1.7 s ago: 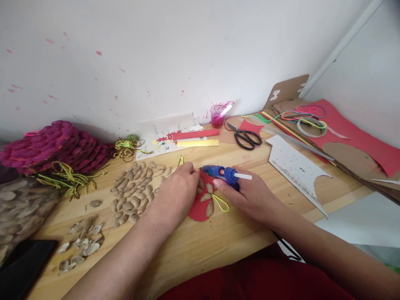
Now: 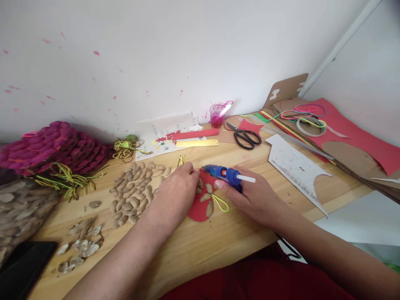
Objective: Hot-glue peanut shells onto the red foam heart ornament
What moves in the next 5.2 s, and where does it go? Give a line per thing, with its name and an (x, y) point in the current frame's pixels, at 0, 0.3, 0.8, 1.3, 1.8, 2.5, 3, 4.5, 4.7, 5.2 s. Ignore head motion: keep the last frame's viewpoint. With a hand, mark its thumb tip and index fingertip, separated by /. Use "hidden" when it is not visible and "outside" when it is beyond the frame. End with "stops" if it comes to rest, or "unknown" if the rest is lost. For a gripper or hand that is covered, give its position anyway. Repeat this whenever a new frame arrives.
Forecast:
blue hot glue gun: (226, 175) (222, 177) (229, 165) (225, 149) (225, 149) (225, 149) (233, 155) (222, 173) stops
left hand: (194, 182)/(196, 185) (193, 181)/(197, 184) (193, 176)/(196, 181) (192, 171)/(197, 173) (195, 171)/(200, 174) (194, 171)/(201, 174) (195, 171)/(200, 174) (190, 171)/(198, 175) stops
right hand: (218, 182)/(215, 181) (215, 184)/(214, 183) (222, 172)/(225, 183) (218, 147)/(218, 163) (218, 149)/(217, 165) (218, 149)/(216, 165) (225, 160)/(233, 178) (214, 180)/(223, 193) stops

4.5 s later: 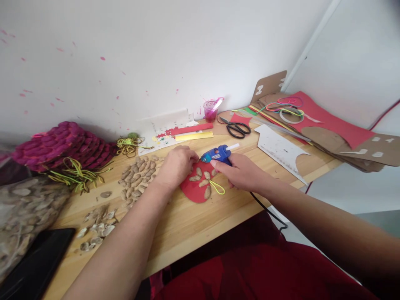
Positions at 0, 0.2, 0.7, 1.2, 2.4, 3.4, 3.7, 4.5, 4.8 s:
blue hot glue gun: (218, 155) (217, 157) (217, 156) (218, 158) (227, 143) (225, 144) (225, 144) (228, 143) (230, 143)
left hand: (190, 159)/(197, 162) (191, 159)/(197, 162) (191, 159)/(197, 162) (191, 159)/(197, 162) (191, 160)/(197, 162) (192, 160)/(198, 163) (192, 160)/(198, 162) (183, 150)/(187, 145) (184, 189)/(189, 188)
right hand: (212, 162)/(221, 173) (212, 164)/(222, 176) (212, 163)/(222, 174) (213, 165)/(223, 177) (221, 143)/(219, 156) (219, 145)/(217, 157) (218, 145)/(217, 158) (221, 141)/(219, 156) (223, 141)/(220, 155)

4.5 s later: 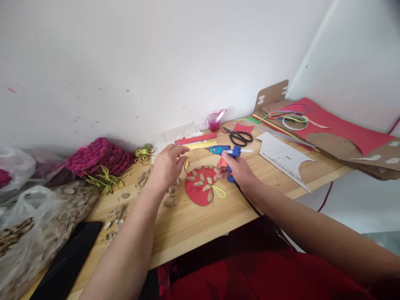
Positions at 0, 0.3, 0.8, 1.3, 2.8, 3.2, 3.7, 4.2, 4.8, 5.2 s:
blue hot glue gun: (227, 152) (228, 152) (222, 142) (234, 154) (223, 143) (224, 143) (217, 142) (225, 141) stops
red foam ornament with yellow loop and tassel: (202, 185) (203, 186) (206, 177) (206, 176) (202, 177) stops
left hand: (187, 158)/(191, 154) (188, 192)/(192, 192) (213, 209)/(220, 202) (186, 179)/(186, 179) (206, 213)/(210, 207) (209, 215)/(217, 208) (211, 215)/(218, 206) (161, 186)/(156, 197) (154, 181)/(158, 180) (167, 185)/(171, 187)
right hand: (220, 150)/(219, 163) (221, 150)/(221, 163) (215, 141)/(217, 150) (228, 155)/(226, 166) (218, 142)/(218, 151) (216, 142)/(218, 152) (213, 140)/(214, 150) (225, 139)/(218, 149) stops

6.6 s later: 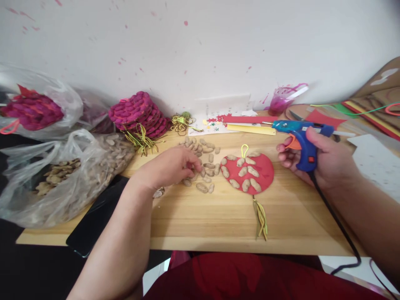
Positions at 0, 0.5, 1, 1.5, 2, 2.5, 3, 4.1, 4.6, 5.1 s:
peanut shell half: hidden hidden hidden hidden hidden hidden hidden (197, 173) (266, 161) (268, 159)
left hand: (190, 172)/(200, 173) (185, 166)/(192, 169) (196, 159)/(190, 167) (188, 170)/(194, 173) (192, 178)/(191, 174) (184, 168)/(191, 171) (186, 168)/(196, 169) (195, 171)/(192, 172) (262, 158)/(261, 161) (263, 155)/(268, 159)
right hand: (304, 130)/(288, 142) (302, 126)/(288, 141) (301, 130)/(286, 142) (302, 131)/(287, 142) (299, 129)/(285, 143) (300, 132)/(286, 143) (301, 132)/(285, 143) (300, 129)/(293, 144) (299, 127)/(294, 143) (296, 127)/(292, 142)

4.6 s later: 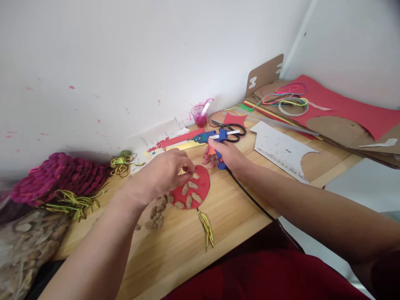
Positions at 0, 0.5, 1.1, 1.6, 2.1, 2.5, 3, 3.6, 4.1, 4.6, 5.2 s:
peanut shell half: (194, 174) (202, 168) (201, 167) (202, 168) stops
left hand: (189, 173)/(192, 175) (197, 167)/(203, 168) (193, 161)/(197, 164) (195, 164)/(201, 166) (194, 167)/(204, 166) (194, 164)/(200, 166) (195, 166)/(203, 167) (193, 167)/(200, 164) (199, 167)/(203, 166) (198, 166)/(201, 164) (197, 165)/(202, 168)

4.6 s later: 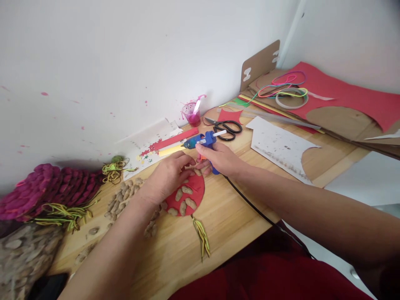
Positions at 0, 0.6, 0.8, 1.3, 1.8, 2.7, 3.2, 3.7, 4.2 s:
blue hot glue gun: (201, 142) (204, 138) (204, 138) (206, 136) (209, 132) (210, 179) (224, 200) (224, 206) (225, 203)
red foam ornament with yellow loop and tassel: (184, 193) (184, 193) (184, 193) (184, 193) (187, 195) (178, 208) stops
peanut shell half: (198, 172) (198, 172) (197, 173) (199, 172) (199, 170) (146, 183) (154, 195) (155, 200) (156, 200)
left hand: (191, 170)/(194, 168) (190, 169)/(196, 172) (191, 170)/(198, 174) (190, 170)/(198, 172) (193, 170)/(195, 171) (139, 191)/(149, 189) (146, 205)/(157, 199) (147, 209)/(157, 202) (149, 207)/(157, 200)
right hand: (193, 144)/(198, 156) (196, 141)/(199, 152) (196, 141)/(199, 152) (198, 138)/(200, 149) (199, 132)/(202, 146) (195, 200)/(205, 214) (209, 231)/(216, 239) stops

